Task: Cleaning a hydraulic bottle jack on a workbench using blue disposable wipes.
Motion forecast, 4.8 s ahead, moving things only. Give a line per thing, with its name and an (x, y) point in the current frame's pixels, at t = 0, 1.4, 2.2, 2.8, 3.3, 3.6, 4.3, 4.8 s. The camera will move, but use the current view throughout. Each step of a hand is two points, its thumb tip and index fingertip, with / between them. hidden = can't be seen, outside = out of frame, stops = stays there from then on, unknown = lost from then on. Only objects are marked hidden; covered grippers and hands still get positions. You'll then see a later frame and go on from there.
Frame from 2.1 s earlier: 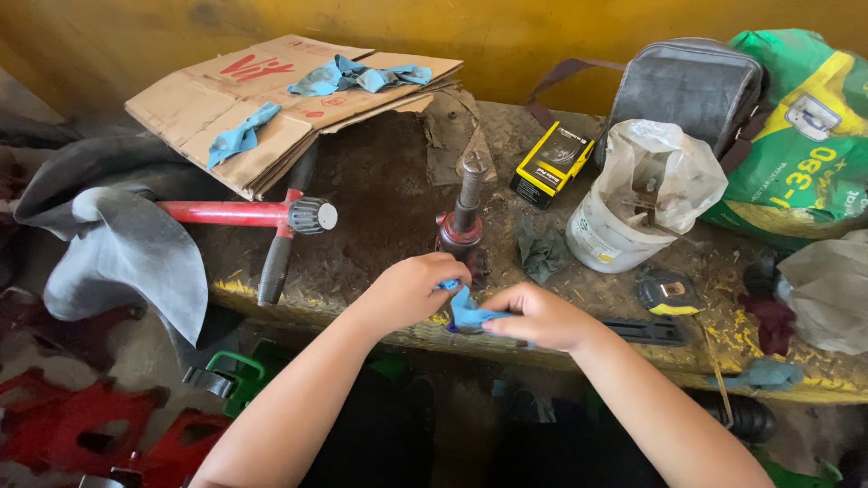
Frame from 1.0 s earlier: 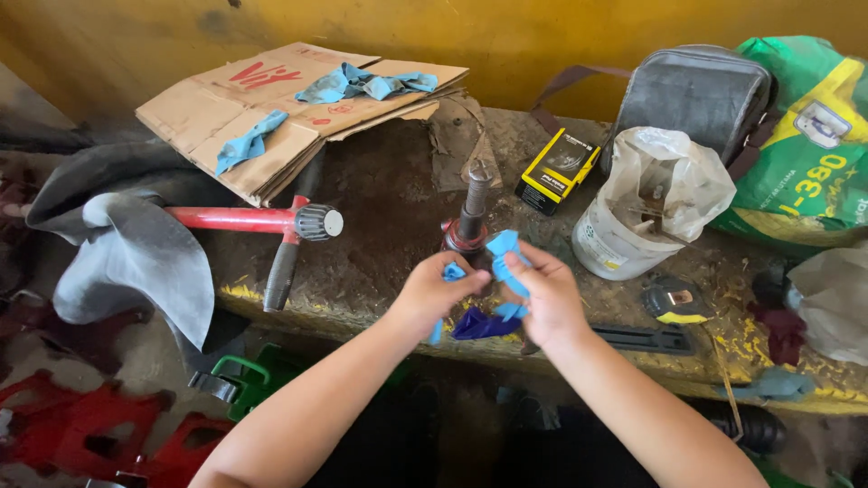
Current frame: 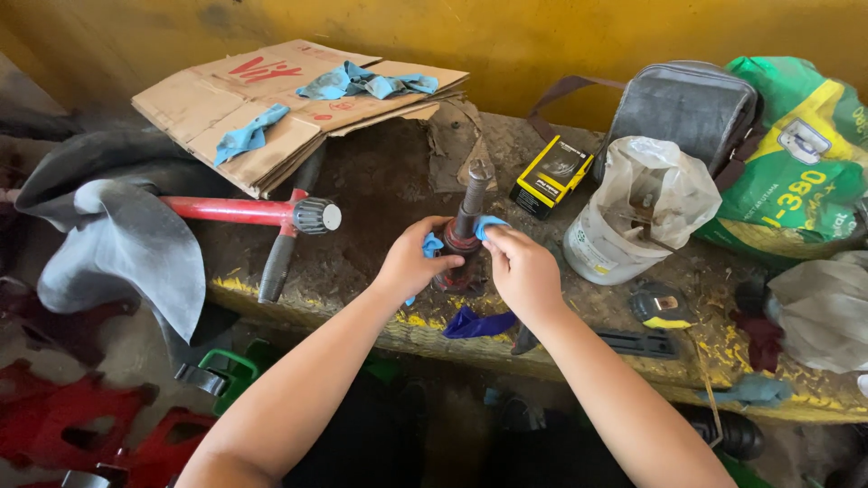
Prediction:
red hydraulic bottle jack: (461, 237) (461, 233) (464, 231) (466, 233) (468, 243) (468, 254) (465, 269) (461, 273)
blue disposable wipe: (490, 226) (485, 229) (486, 226) (490, 234) (497, 235) (509, 242) (489, 252) (493, 266)
blue disposable wipe: (431, 245) (428, 243) (431, 245) (438, 247) (442, 249) (441, 256) (445, 267) hidden
left hand: (461, 264)/(450, 221) (461, 263)/(451, 222) (461, 264)/(454, 222) (470, 271)/(456, 215) (476, 276)/(461, 223) (471, 288)/(462, 232) (465, 302)/(472, 250) (464, 302)/(473, 256)
right hand: (493, 243)/(488, 231) (490, 250)/(487, 241) (488, 243)/(487, 235) (493, 254)/(489, 244) (498, 251)/(498, 239) (504, 256)/(506, 244) (493, 281)/(493, 273) (501, 289)/(495, 283)

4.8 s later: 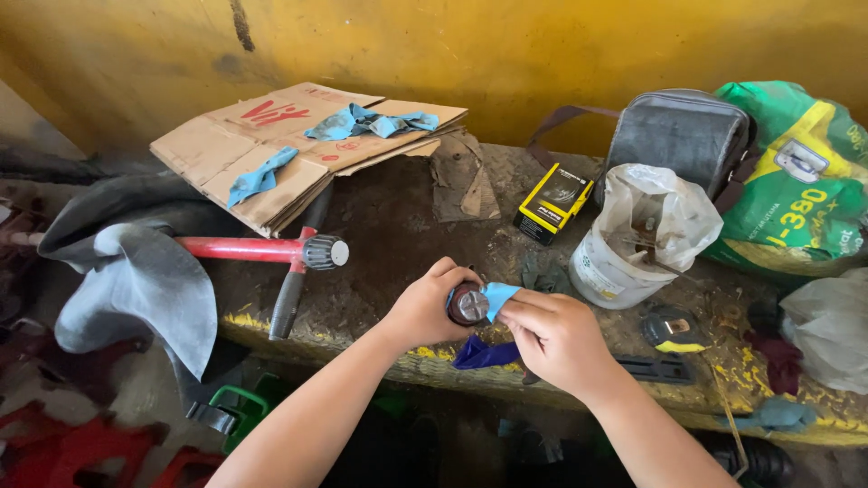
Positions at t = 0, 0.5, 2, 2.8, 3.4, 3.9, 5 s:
blue disposable wipe: (498, 297) (487, 297) (487, 304) (486, 301) (489, 309) (512, 320) (504, 319)
right hand: (506, 319)/(500, 313) (498, 322)/(493, 314) (499, 331)/(496, 323) (498, 330)/(495, 322) (504, 337)/(494, 328) (517, 337)/(519, 341) (514, 345)/(512, 342)

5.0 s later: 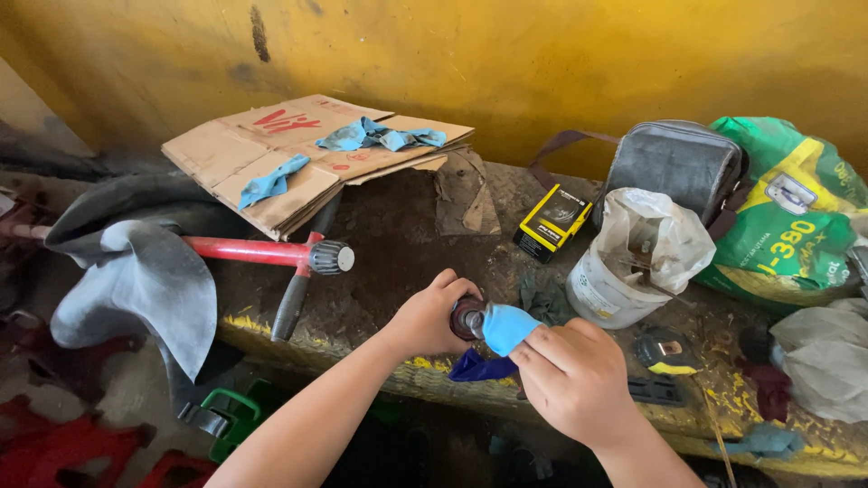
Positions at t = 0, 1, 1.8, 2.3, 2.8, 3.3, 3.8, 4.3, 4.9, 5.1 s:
red hydraulic bottle jack: (468, 319) (468, 320) (468, 320) (467, 320) (467, 320) (469, 324) (473, 330) (472, 311) (471, 298) (470, 298)
blue disposable wipe: (507, 328) (505, 333) (506, 335) (500, 336) (499, 336) (509, 341) (490, 319) (514, 314) (490, 315) (478, 320)
left hand: (471, 345)/(476, 299) (474, 345)/(477, 301) (470, 347)/(478, 302) (473, 346)/(477, 302) (472, 346)/(476, 301) (471, 348)/(477, 304) (470, 352)/(477, 304) (468, 344)/(476, 295) (471, 333)/(475, 282) (473, 335)/(475, 286)
right hand: (516, 353)/(514, 350) (514, 364)/(512, 355) (514, 363)/(514, 355) (509, 367)/(510, 359) (510, 366)/(507, 356) (522, 363)/(520, 362) (494, 335)/(480, 321) (509, 328)/(505, 315) (497, 334)/(493, 327) (489, 340)/(482, 334)

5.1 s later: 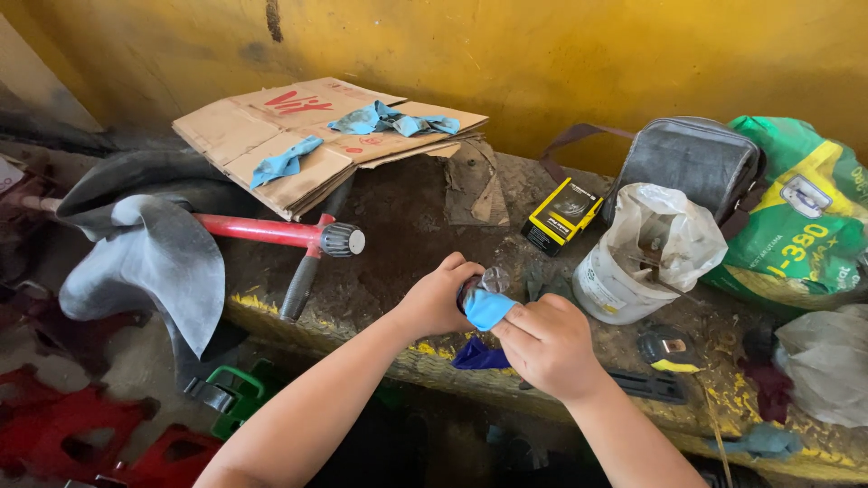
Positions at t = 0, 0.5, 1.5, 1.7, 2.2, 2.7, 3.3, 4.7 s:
red hydraulic bottle jack: (477, 287) (479, 286) (485, 282) (486, 283) (479, 272) (478, 265) (479, 268) (465, 296)
blue disposable wipe: (487, 309) (487, 306) (473, 305) (477, 307) (551, 269) (518, 277) (510, 256) (510, 292)
left hand: (479, 325)/(483, 276) (477, 321)/(481, 274) (473, 317)/(481, 278) (475, 320)/(483, 277) (479, 309)/(478, 255) (475, 301)/(467, 234) (473, 309)/(463, 243) (460, 319)/(471, 270)
right hand: (497, 329)/(491, 322) (498, 330)/(494, 323) (485, 331)/(475, 319) (491, 329)/(487, 326) (548, 279)/(548, 263) (520, 281)/(516, 276) (475, 285)/(485, 249) (516, 284)/(508, 279)

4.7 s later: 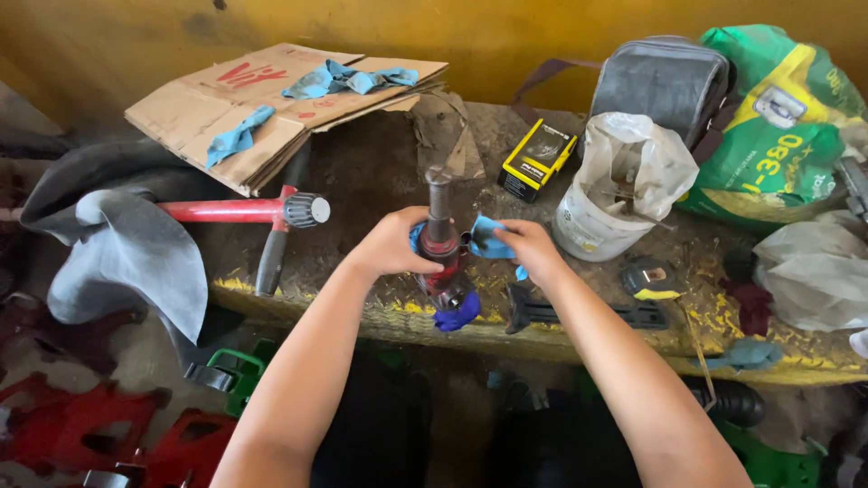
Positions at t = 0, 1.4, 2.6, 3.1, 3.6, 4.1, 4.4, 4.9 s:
red hydraulic bottle jack: (439, 247) (434, 249) (419, 253) (418, 253) (418, 253) (417, 252) (412, 250) (381, 245)
blue disposable wipe: (491, 240) (481, 263) (472, 268) (483, 276) (478, 281) (483, 278) (476, 280) (459, 266)
blue disposable wipe: (415, 237) (410, 243) (397, 246) (395, 249) (395, 248) (394, 248) (388, 243) (353, 255)
left hand: (436, 270)/(443, 220) (440, 270)/(436, 223) (420, 276)/(433, 220) (418, 277)/(433, 226) (417, 278)/(432, 226) (415, 278)/(429, 231) (408, 275)/(423, 234) (379, 269)/(394, 226)
right hand: (495, 232)/(488, 228) (477, 249)/(469, 244) (479, 221)/(450, 259) (476, 235)/(462, 268) (472, 241)/(464, 271) (486, 228)/(465, 265) (474, 236)/(458, 268) (455, 268)/(448, 259)

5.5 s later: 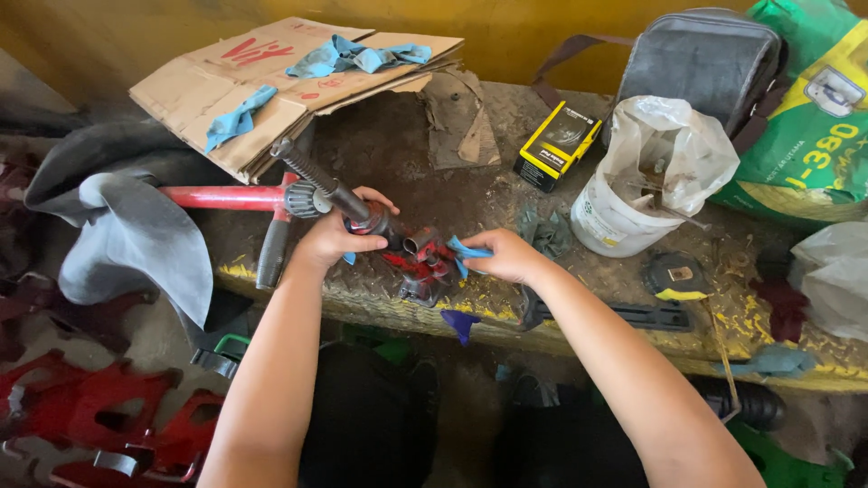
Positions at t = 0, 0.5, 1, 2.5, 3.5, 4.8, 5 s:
blue disposable wipe: (465, 253) (464, 255) (468, 254) (488, 231) (463, 250) (443, 242) (443, 240)
right hand: (465, 266)/(457, 246) (468, 268)/(455, 245) (468, 266)/(453, 245) (491, 227)/(494, 230) (465, 260)/(453, 250) (456, 274)/(441, 250) (452, 280)/(441, 253)

